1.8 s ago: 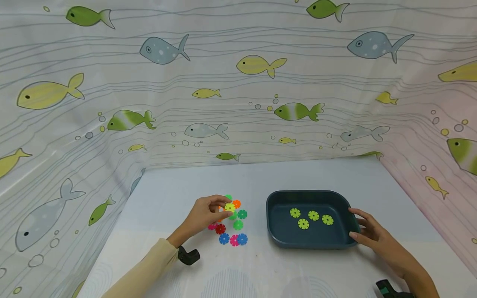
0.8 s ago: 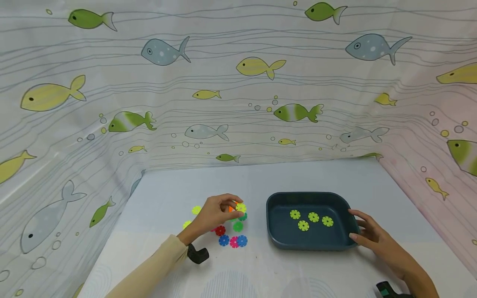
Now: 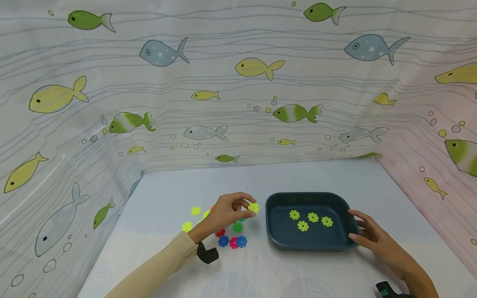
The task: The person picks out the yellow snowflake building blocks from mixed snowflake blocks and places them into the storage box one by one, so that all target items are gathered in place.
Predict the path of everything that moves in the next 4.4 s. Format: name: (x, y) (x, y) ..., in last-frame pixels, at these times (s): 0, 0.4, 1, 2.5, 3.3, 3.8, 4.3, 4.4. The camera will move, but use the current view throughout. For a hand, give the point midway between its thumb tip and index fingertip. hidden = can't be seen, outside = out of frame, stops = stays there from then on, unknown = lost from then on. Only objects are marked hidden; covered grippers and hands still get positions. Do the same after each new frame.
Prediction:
yellow snowflake block: (253, 208) (260, 209) (270, 212) (294, 225) (290, 234) stops
left hand: (251, 209) (258, 210) (267, 213) (293, 228) (293, 225) (280, 220) (266, 223) (261, 223)

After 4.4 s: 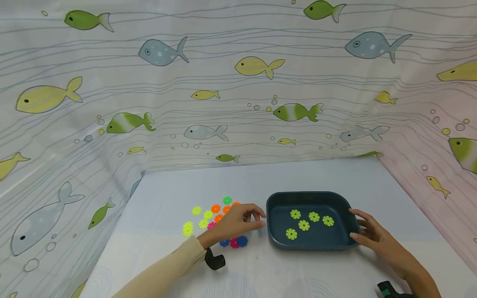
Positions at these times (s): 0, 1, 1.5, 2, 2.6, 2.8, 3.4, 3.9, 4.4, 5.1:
left hand: (261, 223) (227, 224) (214, 222) (202, 213) (195, 210) stops

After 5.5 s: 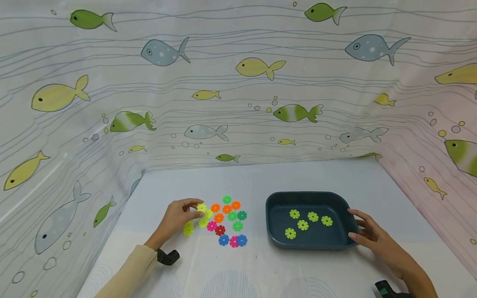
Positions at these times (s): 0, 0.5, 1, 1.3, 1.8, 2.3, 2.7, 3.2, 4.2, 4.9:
yellow snowflake block: (202, 208) (212, 208) (219, 208) (222, 208) (228, 207) (233, 206) (239, 206) (244, 203) (259, 200) (275, 203)
left hand: (199, 210) (208, 210) (216, 210) (219, 211) (225, 209) (230, 208) (236, 208) (241, 206) (257, 202) (274, 206)

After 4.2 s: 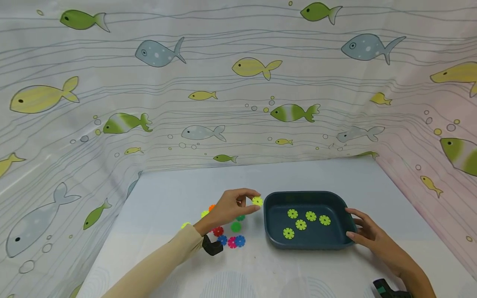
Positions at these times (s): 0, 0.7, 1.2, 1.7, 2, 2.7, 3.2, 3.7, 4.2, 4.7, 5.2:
yellow snowflake block: (257, 201) (273, 203) (287, 202) (298, 206) (304, 208) (300, 214) stops
left hand: (255, 203) (272, 206) (285, 205) (297, 210) (302, 210) (300, 209) (294, 207) (281, 208) (265, 212) (248, 217) (230, 221)

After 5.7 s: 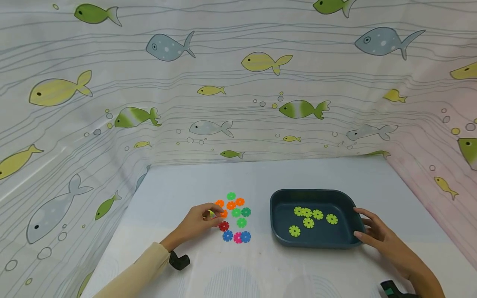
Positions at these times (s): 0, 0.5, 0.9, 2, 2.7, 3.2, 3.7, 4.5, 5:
yellow snowflake block: (192, 226) (192, 226) (192, 226) (191, 226) (195, 226) (197, 228) (201, 230) (212, 220) (220, 217)
left hand: (217, 218) (204, 216) (193, 221) (186, 228) (192, 229) (194, 230) (197, 227) (208, 222) (216, 219)

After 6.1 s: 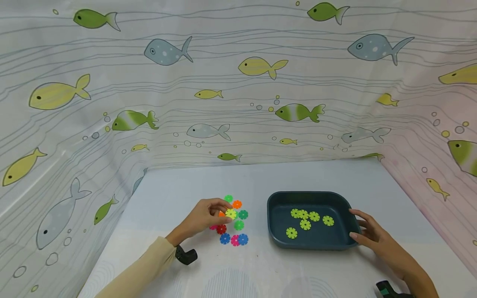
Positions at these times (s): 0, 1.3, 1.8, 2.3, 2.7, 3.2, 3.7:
yellow snowflake block: (231, 214) (249, 211) (257, 209) (266, 208) (276, 206) (290, 207) (303, 200)
left hand: (227, 216) (245, 213) (253, 211) (263, 209) (273, 208) (288, 210) (300, 203)

